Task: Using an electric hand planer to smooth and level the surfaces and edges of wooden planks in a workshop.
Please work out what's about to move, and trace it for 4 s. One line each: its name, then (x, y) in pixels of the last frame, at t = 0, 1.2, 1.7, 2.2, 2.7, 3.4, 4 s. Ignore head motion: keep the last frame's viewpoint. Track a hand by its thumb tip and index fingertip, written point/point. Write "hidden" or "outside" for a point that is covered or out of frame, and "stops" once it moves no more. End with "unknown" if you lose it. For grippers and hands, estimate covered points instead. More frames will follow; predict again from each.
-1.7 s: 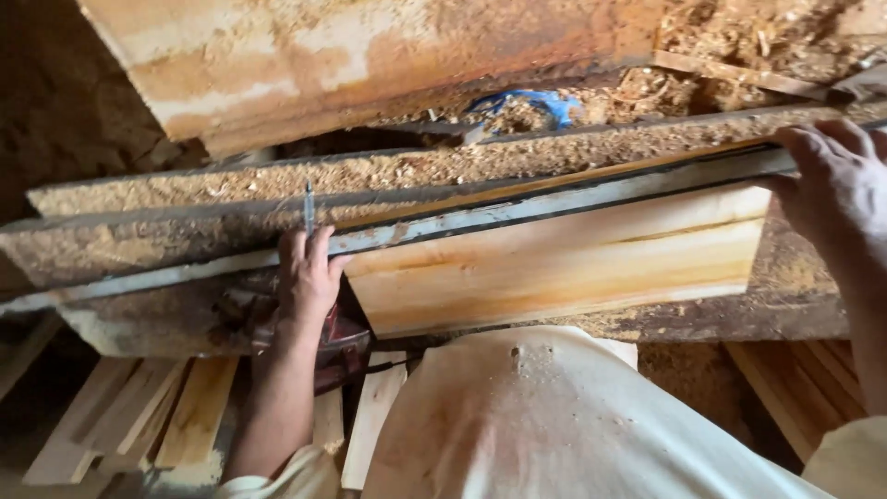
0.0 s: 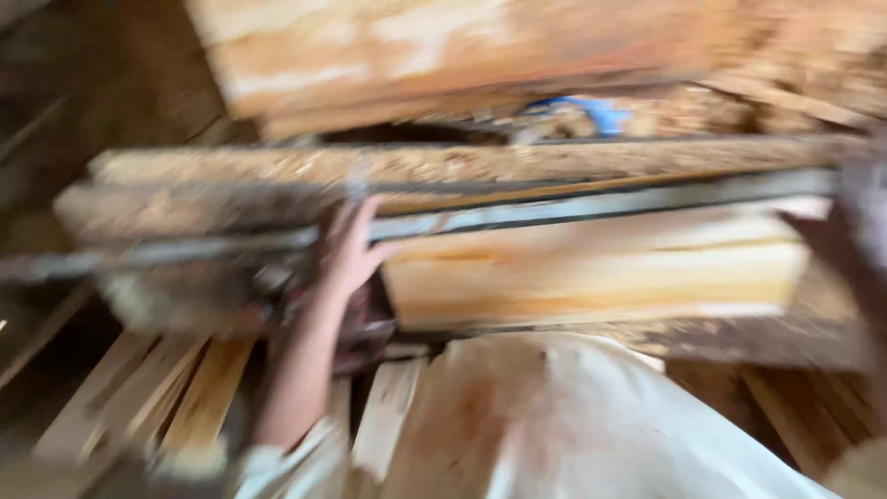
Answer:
long metal straightedge: (478, 218) (544, 214) (538, 215) (484, 217) (457, 209) (400, 186) (461, 135)
pale wooden plank: (589, 266) (589, 266) (589, 266) (589, 266) (589, 266) (597, 262) (622, 334)
blue marking pen: (355, 187) (767, 172) (742, 175) (316, 227) (312, 207) (246, 195) hidden
left hand: (394, 243)/(379, 200) (805, 174)/(813, 164) (760, 177)/(768, 171) (349, 224)/(356, 214) (345, 232)/(326, 221) (283, 215)/(269, 199) (309, 174)/(299, 154)
right hand: (754, 223)/(825, 174) (620, 242)/(628, 225) (618, 237)/(628, 216) (611, 233)/(637, 198) (646, 197)/(687, 167) (567, 214)/(587, 179) (602, 333)/(637, 313)

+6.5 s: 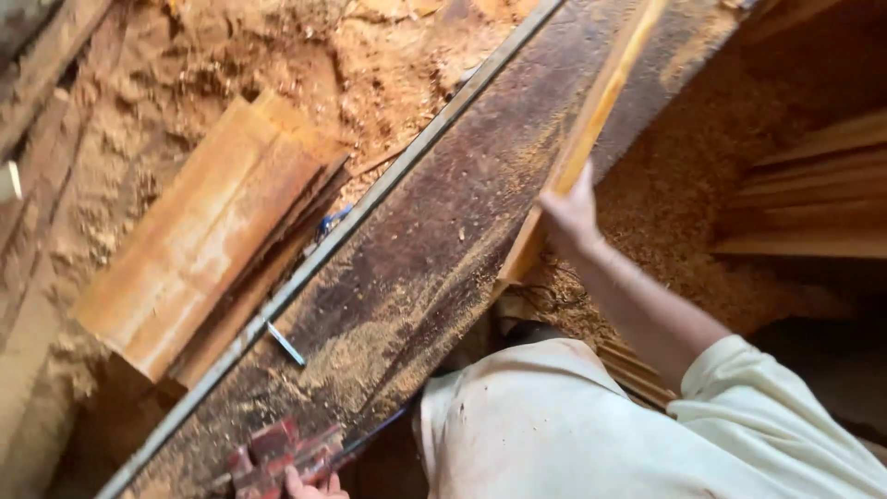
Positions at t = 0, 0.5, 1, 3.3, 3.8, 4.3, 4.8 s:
pale wooden plank: (589, 125) (591, 168) (607, 154) (605, 137) (617, 110) (575, 165) (608, 128)
red electric hand planer: (284, 460) (373, 408) (563, 296) (545, 308) (653, 172) (744, 1) (557, 69)
right hand: (542, 200)/(572, 161) (515, 269)/(570, 235) (553, 242)/(522, 218) (573, 243)/(530, 222) (500, 270)/(513, 242) (499, 290)/(542, 247) (528, 287)/(561, 244)

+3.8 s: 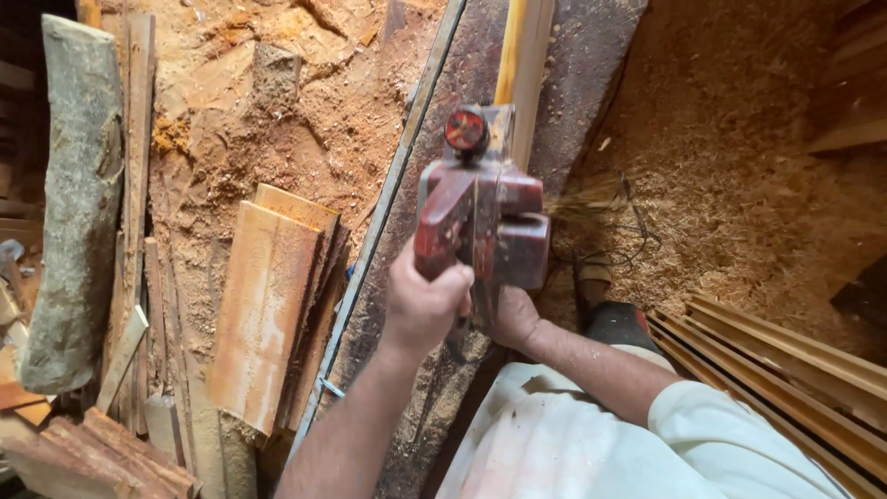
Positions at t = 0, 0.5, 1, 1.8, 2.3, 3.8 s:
pale wooden plank: (524, 90) (510, 165) (515, 121) (456, 156) (452, 202) (461, 168)
red electric hand planer: (481, 215) outside (375, 129) (405, 313) (361, 343) (365, 351)
left hand: (463, 274)/(459, 264) outside (372, 147)/(378, 132) (419, 345)/(409, 331) (445, 257)/(420, 213) (366, 398)/(355, 386)
right hand: (474, 290)/(475, 260) (482, 309)/(503, 258) (499, 305)/(509, 257) (448, 233)/(428, 217) (412, 274)/(386, 245) (455, 301)/(473, 239)

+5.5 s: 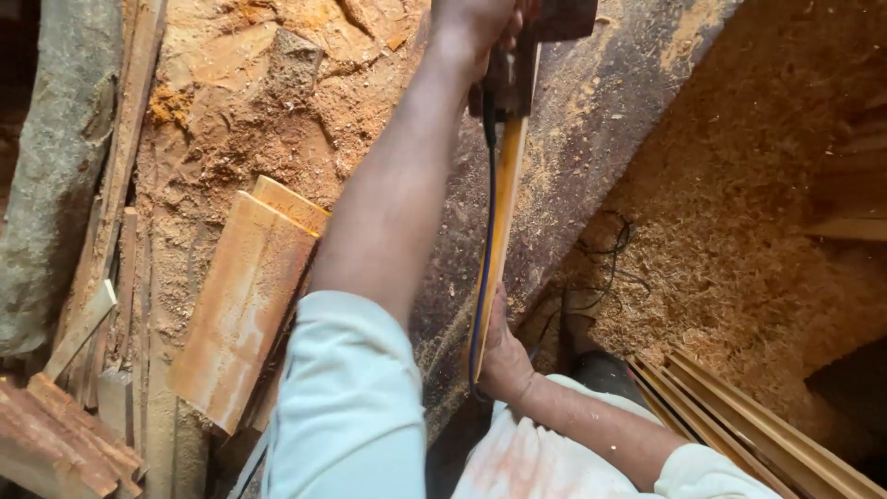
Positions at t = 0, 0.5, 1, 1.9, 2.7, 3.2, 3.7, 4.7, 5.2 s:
pale wooden plank: (504, 187) (502, 176) (492, 195) (520, 116) (526, 162) (556, 190) (525, 212) (512, 223) (477, 230)
red electric hand planer: (527, 35) (447, 367) (441, 405) (487, 199) (469, 12) (397, 329) (406, 336) (368, 393) (425, 410)
left hand: (502, 69)/(502, 74) (434, 441)/(427, 435) (430, 483)/(414, 496) (463, 263)/(462, 251) (431, 63)/(434, 64) (382, 357)/(381, 346) (393, 366)/(388, 355) (362, 415)/(356, 427) (410, 492)/(398, 475)
right hand: (471, 343)/(499, 297) (492, 298)/(453, 303) (496, 292)/(441, 301) (476, 329)/(476, 314) (490, 344)/(490, 325) (572, 336)/(550, 329) (552, 278)/(537, 252) (481, 341)/(513, 300) (470, 309)/(428, 309)

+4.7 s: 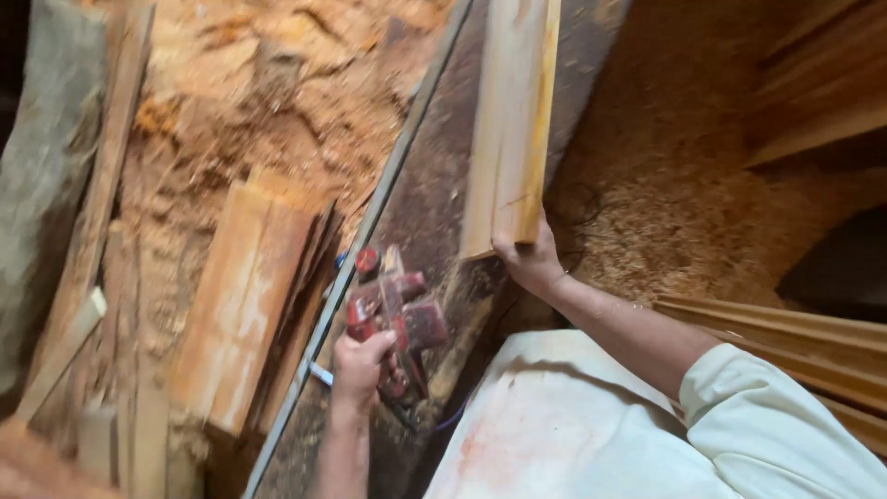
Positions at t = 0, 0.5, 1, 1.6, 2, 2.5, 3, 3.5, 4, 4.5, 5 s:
pale wooden plank: (510, 118) (481, 127) (485, 112) (492, 59) (485, 151) (491, 88) (526, 98) (509, 90) (510, 83) (508, 78) (489, 61)
red electric hand planer: (394, 316) (457, 286) (463, 267) (472, 128) outside outside (383, 276) (398, 305) (399, 302) (400, 302) (388, 296)
left hand: (391, 334)/(387, 345) (457, 356)/(442, 344) (460, 335)/(443, 344) (461, 184)/(457, 171) outside outside (378, 302)/(378, 293) (395, 329)/(391, 324) (398, 329)/(391, 323) (398, 330)/(390, 323) (391, 325)/(385, 320)
right hand: (496, 235)/(519, 194) (480, 214)/(447, 201) (494, 192)/(425, 237) (461, 274)/(455, 236) (475, 270)/(492, 212) (465, 286)/(490, 231) (530, 259)/(537, 245) (546, 152)/(536, 137) (556, 135)/(548, 129) (561, 131)/(554, 129) (511, 102)/(536, 77)

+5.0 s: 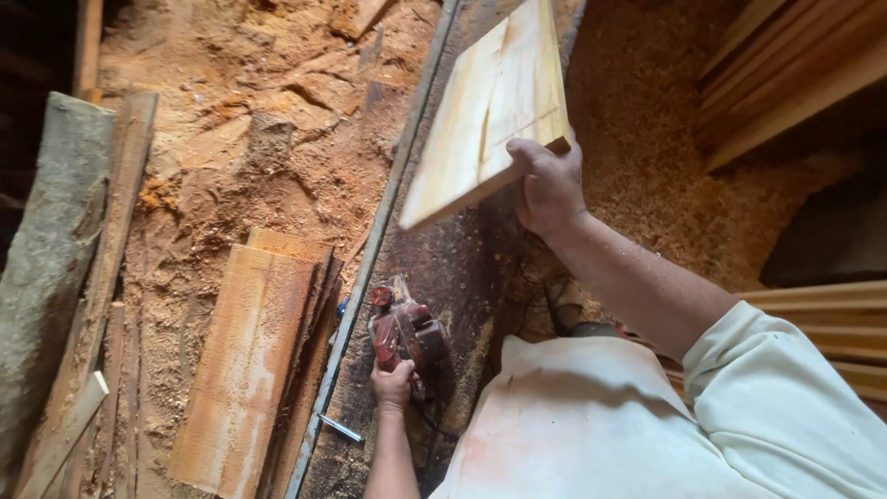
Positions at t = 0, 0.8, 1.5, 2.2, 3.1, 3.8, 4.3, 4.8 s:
pale wooden plank: (492, 111) (505, 152) (536, 184) (526, 146) stops
red electric hand planer: (406, 333) (415, 334) (415, 336) (521, 209) (554, 142) (581, 88) (543, 213) (588, 86)
left hand: (410, 361)/(403, 357) (419, 366)/(415, 356) (385, 354)/(409, 361) (498, 224)/(505, 246) (536, 151)/(536, 173) (574, 79)/(576, 121) (525, 230)/(526, 250) (571, 89)/(570, 118)
right hand: (514, 137)/(532, 119) (482, 140)/(471, 89) (589, 258)/(583, 274) (606, 205)/(610, 221) (666, 295)/(675, 310) (664, 304)/(669, 318) (655, 291)/(665, 307) (669, 289)/(675, 305)

